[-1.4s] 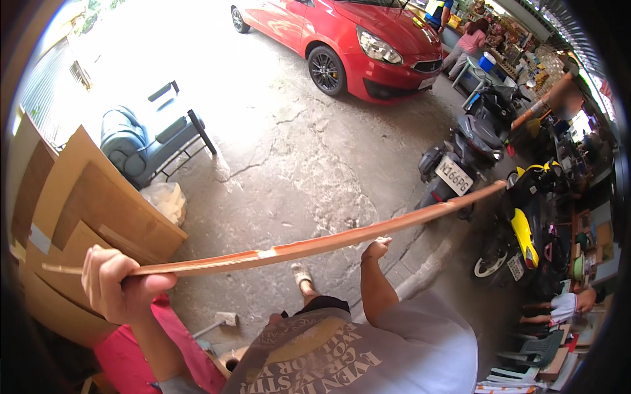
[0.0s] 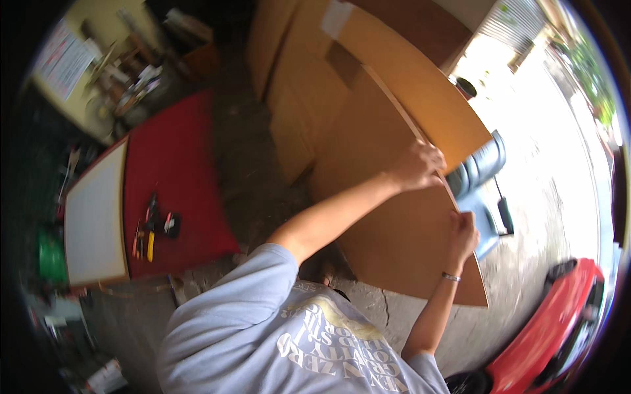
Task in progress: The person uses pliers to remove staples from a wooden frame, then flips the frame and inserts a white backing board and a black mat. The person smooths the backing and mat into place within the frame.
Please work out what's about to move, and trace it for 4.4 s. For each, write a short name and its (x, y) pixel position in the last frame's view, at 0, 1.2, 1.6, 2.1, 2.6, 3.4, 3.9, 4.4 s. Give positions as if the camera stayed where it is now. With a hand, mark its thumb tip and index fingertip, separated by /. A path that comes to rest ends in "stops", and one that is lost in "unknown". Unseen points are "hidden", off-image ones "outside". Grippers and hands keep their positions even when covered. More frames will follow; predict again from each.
brown backing board: (394, 207) (121, 187) stops
left hand: (443, 189)/(436, 173) (247, 325)/(252, 326) (203, 357)/(208, 355) (202, 358)/(208, 358) (170, 349)/(175, 351) (91, 277)/(91, 275) (112, 204)/(112, 199) (119, 199)/(120, 194)
right hand: (456, 214)/(461, 220) (263, 213)/(266, 209) (173, 289)/(175, 284) (144, 289)/(148, 287) (132, 258)/(134, 257) (124, 205)/(125, 203) stops

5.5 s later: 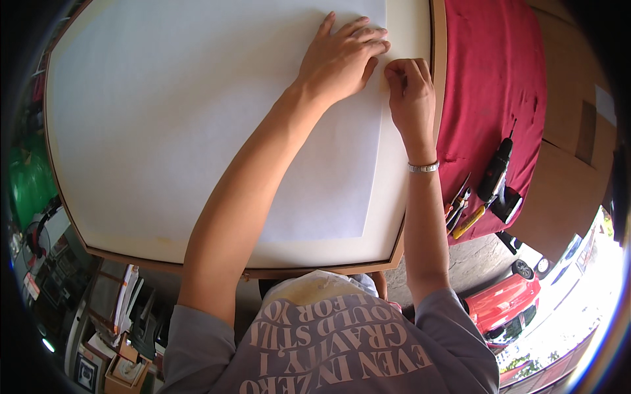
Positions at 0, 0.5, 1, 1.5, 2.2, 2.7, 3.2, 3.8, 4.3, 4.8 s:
piece of masking tape: (385, 77) (386, 79) (384, 83) (385, 86) (404, 121) (291, 216) (216, 236) (167, 248) (173, 247) (173, 248)
left hand: (369, 56)/(381, 47) (374, 54)/(380, 47) (378, 60)/(381, 47) (378, 59)/(382, 46) (381, 51)/(383, 34) (298, 223)/(298, 206) (199, 276)/(209, 279) (172, 251)/(164, 254) (176, 248)/(168, 250) (174, 247)/(168, 251)
right hand: (391, 70)/(393, 68) (394, 69)/(392, 69) (403, 82)/(402, 80) (397, 88)/(397, 88) (419, 122)/(417, 119) (308, 217)/(300, 209) (234, 235)/(228, 233) (169, 225)/(164, 225) (175, 225)/(167, 226) (177, 227)/(171, 229)

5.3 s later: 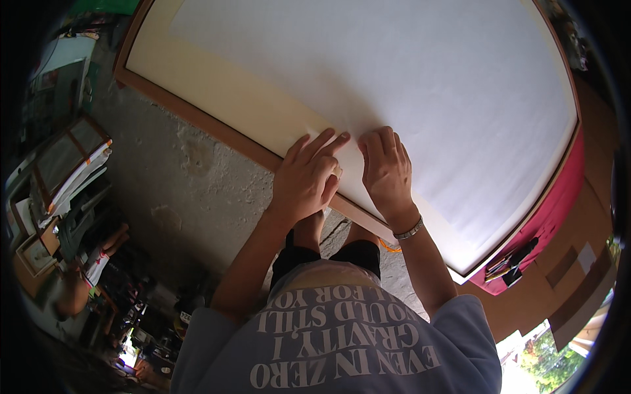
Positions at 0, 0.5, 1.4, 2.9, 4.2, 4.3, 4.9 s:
piece of masking tape: (359, 151) (359, 152) (373, 164) (260, 118) hidden hidden hidden
left hand: (336, 169)/(331, 169) (335, 170)/(331, 170) (334, 171)/(332, 166) (277, 122)/(264, 120) outside outside outside
right hand: (366, 146)/(365, 142) (367, 149)/(365, 144) (387, 180)/(377, 170) (292, 119)/(273, 105) outside outside outside

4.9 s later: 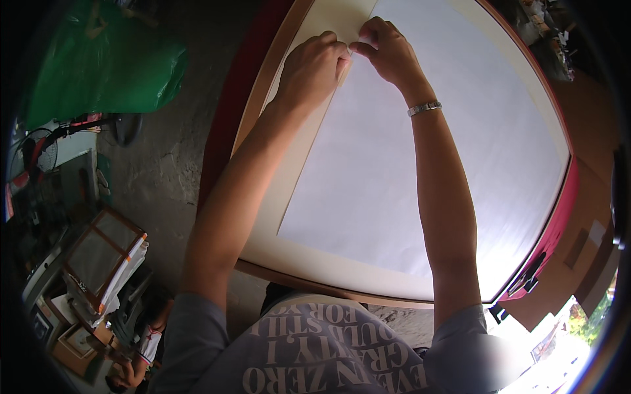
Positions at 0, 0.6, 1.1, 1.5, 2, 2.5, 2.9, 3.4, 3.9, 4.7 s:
piece of masking tape: (344, 74) (344, 74) (343, 71) (342, 75) (343, 82) (332, 90) hidden hidden hidden hidden
left hand: (342, 59)/(343, 57) (337, 55)/(335, 50) (339, 53)/(335, 53) (338, 58)/(335, 57) (328, 76)/(325, 75) (311, 92)/(309, 92) (260, 91)/(263, 86) (369, 96)/(365, 96) (511, 89)/(509, 78) (505, 71)/(499, 70)
right hand: (354, 45)/(364, 33) (348, 44)/(360, 32) (354, 43)/(363, 33) (353, 41)/(362, 33) (351, 40)/(360, 32) (348, 40)/(357, 32) (344, 37)/(342, 31) (530, 83)/(527, 78) (522, 79)/(521, 77) (522, 79)/(522, 78)

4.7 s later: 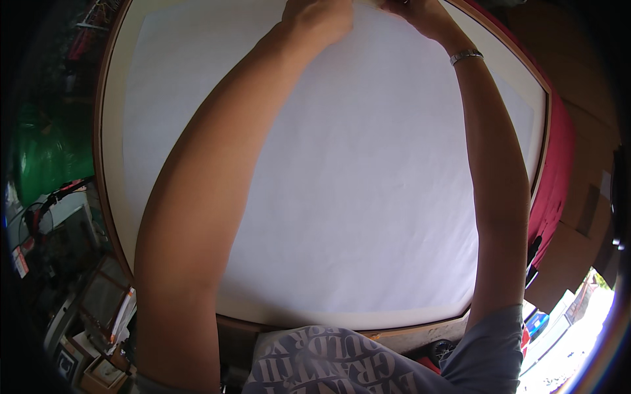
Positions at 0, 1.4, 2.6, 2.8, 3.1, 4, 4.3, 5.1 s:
long strip of masking tape: (375, 6) (411, 15) (267, 336) (253, 357) (248, 381) hidden hidden hidden
left hand: (337, 7)/(335, 12) (339, 8)/(335, 13) (251, 317)/(259, 297) (240, 338)/(252, 315) (245, 353)/(254, 339) (251, 302)/(260, 291) (195, 291)/(204, 282) (204, 262)/(211, 250)
right hand: (390, 3)/(386, 2) (441, 9)/(438, 10) (263, 336)/(261, 333) (252, 348)/(251, 349) (248, 370)/(245, 369) (498, 274)/(493, 272) (508, 261)/(515, 261) (478, 277)/(473, 272)

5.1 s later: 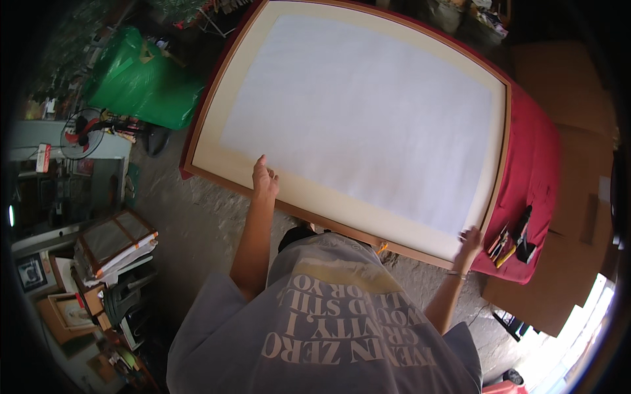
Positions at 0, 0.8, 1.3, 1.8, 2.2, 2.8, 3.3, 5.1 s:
black print with red dot and white back: (360, 118) (360, 118) (360, 118) (360, 118) (360, 118) (360, 118) (368, 87) (363, 60)
left hand: (262, 153)/(264, 161) (320, 171)/(321, 166) (342, 197)/(343, 187) (346, 193)/(355, 180) (346, 195)/(353, 190) (342, 183)/(346, 173) (249, 120)/(251, 115) unknown
right hand: (474, 228)/(469, 227) (408, 215)/(392, 213) (409, 215)/(394, 209) (407, 214)/(393, 209) (404, 208)/(390, 207) (397, 192)/(395, 187) (417, 163)/(419, 161) unknown

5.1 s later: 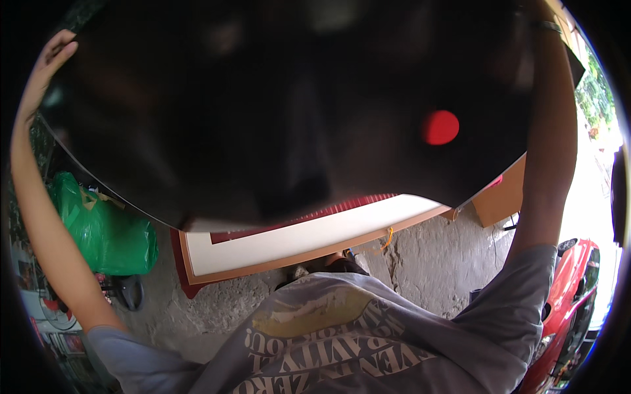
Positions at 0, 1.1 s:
black print with red dot and white back: (301, 108) (309, 170)
left hand: (71, 42)/(74, 33) (278, 256)/(261, 255)
right hand: outside (344, 88)/(345, 84)

